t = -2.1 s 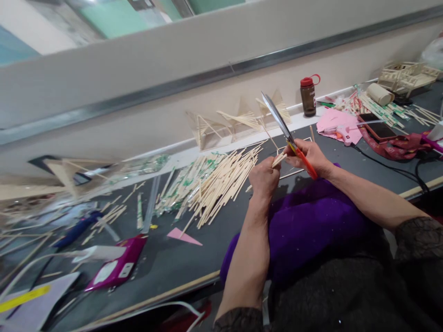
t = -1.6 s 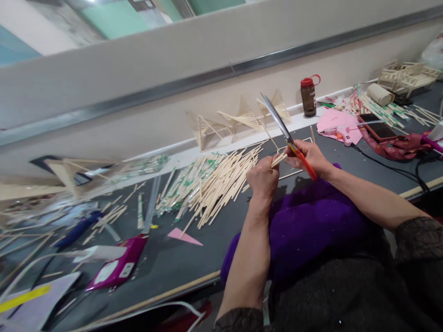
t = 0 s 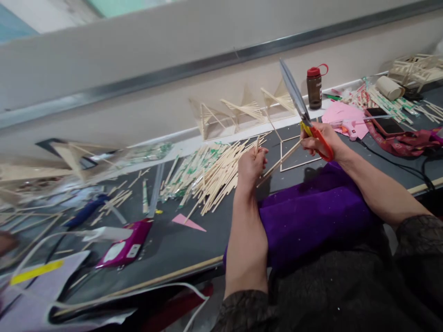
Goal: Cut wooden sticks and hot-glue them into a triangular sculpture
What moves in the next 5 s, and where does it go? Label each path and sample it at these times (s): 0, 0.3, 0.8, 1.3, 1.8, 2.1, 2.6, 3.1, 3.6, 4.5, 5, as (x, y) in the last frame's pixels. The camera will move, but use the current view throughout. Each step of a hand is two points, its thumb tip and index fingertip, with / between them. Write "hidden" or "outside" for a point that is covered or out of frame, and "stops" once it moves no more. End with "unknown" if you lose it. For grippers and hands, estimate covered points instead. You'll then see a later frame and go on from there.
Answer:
orange-handled scissors: (308, 125) (304, 132) (301, 130) (296, 138) (296, 143) (291, 151) (291, 152) (293, 154) (293, 153) (300, 151) (302, 150)
small bunch of wooden sticks: (282, 160) (286, 171) (278, 173) stops
thin wooden stick: (257, 147) (276, 155) (292, 149) (290, 151) (266, 142) (259, 145) (261, 146) (261, 147) (262, 147) (270, 156) (271, 154)
left hand: (263, 152)/(269, 154) (278, 164)/(282, 156) (290, 151)/(296, 149) (292, 153)/(293, 157) (267, 143)/(271, 146) (262, 144)/(264, 149) (266, 147)/(268, 151) (267, 149)/(269, 155) (263, 150)/(266, 156) (281, 152)/(280, 156) (274, 148)/(273, 147)
right hand: (300, 144)/(303, 140) (302, 150)/(305, 146) (299, 148)/(301, 144) (293, 151)/(299, 150) (285, 159)/(295, 152) (288, 170)/(294, 159) (287, 170)/(292, 157) (287, 170)/(293, 160) (291, 160)/(296, 160) (299, 159)/(304, 159) (300, 158)/(305, 158)

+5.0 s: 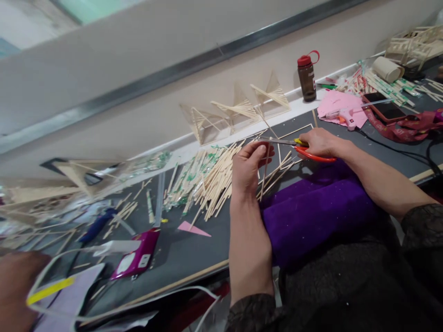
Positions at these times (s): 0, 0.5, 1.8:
orange-handled scissors: (299, 146) (290, 147) (289, 151)
thin wooden stick: (267, 152) (257, 147) (256, 147)
left hand: (269, 146)/(268, 145) (264, 147)/(262, 150) (262, 148)/(260, 153)
right hand: (298, 154)/(303, 153) (287, 161)/(295, 153) (285, 162)/(295, 155)

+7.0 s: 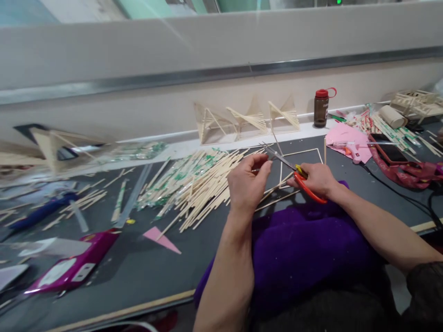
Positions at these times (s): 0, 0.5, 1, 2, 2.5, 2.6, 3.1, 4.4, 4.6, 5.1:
thin wooden stick: (268, 158) (267, 165) (264, 166) (264, 168) (264, 167) (264, 167) (270, 171) (266, 167) (267, 168) (270, 172)
left hand: (269, 163)/(270, 159) (270, 168)/(268, 166) (268, 169)/(268, 167) (269, 173)/(270, 170) (267, 171)/(267, 168) (268, 171)/(267, 167) (272, 172)/(273, 170) (271, 172)/(270, 169) (270, 172)/(270, 173) (273, 171)/(274, 171)
right hand: (288, 181)/(300, 181) (284, 187)/(296, 183) (284, 188)/(294, 178) (284, 193)/(294, 182) (290, 184)/(296, 181) (291, 183)/(296, 181) (288, 191)/(294, 176) (290, 184)/(295, 181) (291, 185)/(296, 180) (288, 191)/(293, 179)

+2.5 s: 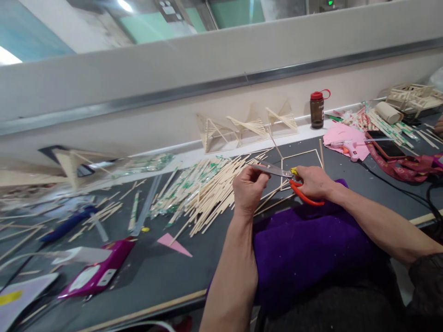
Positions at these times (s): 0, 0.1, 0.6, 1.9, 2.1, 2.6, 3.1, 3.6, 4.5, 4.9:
thin wooden stick: (264, 171) (264, 171) (270, 174) (265, 171) (266, 172) (269, 175) (271, 177) (268, 172) stops
left hand: (266, 175)/(266, 171) (267, 174)/(266, 171) (271, 175)/(272, 173) (270, 175)/(269, 172) (269, 175)/(269, 176) (272, 174)/(273, 174) (276, 177)/(275, 181) (271, 176)/(271, 182) (273, 175)/(273, 188) (270, 174)/(270, 186)

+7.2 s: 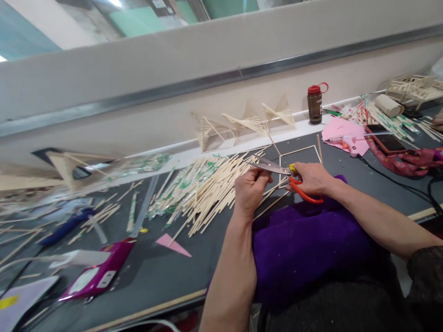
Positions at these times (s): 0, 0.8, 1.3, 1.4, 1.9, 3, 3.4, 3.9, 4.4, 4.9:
orange-handled scissors: (291, 172) (291, 174) (292, 174) (290, 173) (290, 173) (291, 174) (291, 174) (298, 162) (301, 159) (296, 161)
small bunch of wooden sticks: (271, 196) (271, 196) (271, 196) (271, 196) (271, 196) (271, 196) (271, 196) (271, 196) (271, 196) (281, 187)
thin wooden stick: (264, 169) (268, 172) (266, 170) (265, 170) (265, 171) (267, 172) (267, 172) (262, 168) (254, 180) hidden
left hand: (269, 171)/(270, 176) (271, 175)/(271, 186) (269, 173)/(268, 187) (270, 173)/(270, 182) (267, 172)/(268, 182) (273, 171)/(269, 187) (272, 171)/(269, 187) (266, 170)/(271, 169) (248, 155)/(254, 152) (283, 197)/(274, 192)
right hand: (287, 186)/(293, 178) (290, 187)/(291, 177) (289, 185)/(293, 179) (289, 184)/(293, 178) (286, 189)/(291, 177) (291, 187)/(291, 179) (290, 187)/(292, 179) (291, 172)/(298, 170) stops

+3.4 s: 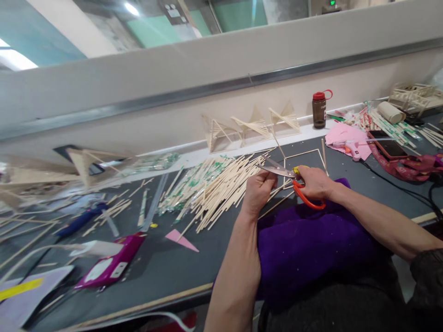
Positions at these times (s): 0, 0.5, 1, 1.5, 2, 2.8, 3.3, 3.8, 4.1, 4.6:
orange-handled scissors: (295, 175) (303, 164) (305, 161) (301, 163) (298, 164) (299, 165) (297, 166) (300, 166) (302, 165) (298, 169)
small bunch of wooden sticks: (277, 199) (277, 199) (277, 199) (285, 188) (283, 191) (272, 179) (285, 178) (254, 164) (253, 156) (260, 165)
thin wooden stick: (273, 172) (269, 168) (262, 179) hidden hidden hidden hidden hidden hidden hidden
left hand: (278, 172)/(274, 187) (272, 170)/(277, 170) (258, 155)/(262, 153) (287, 197)/(278, 193) (282, 198)/(280, 199) (275, 178)/(273, 179) (284, 182)/(280, 186) (252, 151)/(259, 163) (253, 138)/(263, 154) (264, 145)/(264, 146)
right hand: (294, 188)/(295, 180) (296, 174)/(302, 172) (294, 172)/(300, 168) (293, 175)/(299, 171) (293, 178)/(298, 174) (292, 179)/(300, 175) (291, 179)/(300, 175) (292, 179)/(300, 175) (293, 176)/(298, 175) (287, 181)/(294, 180)

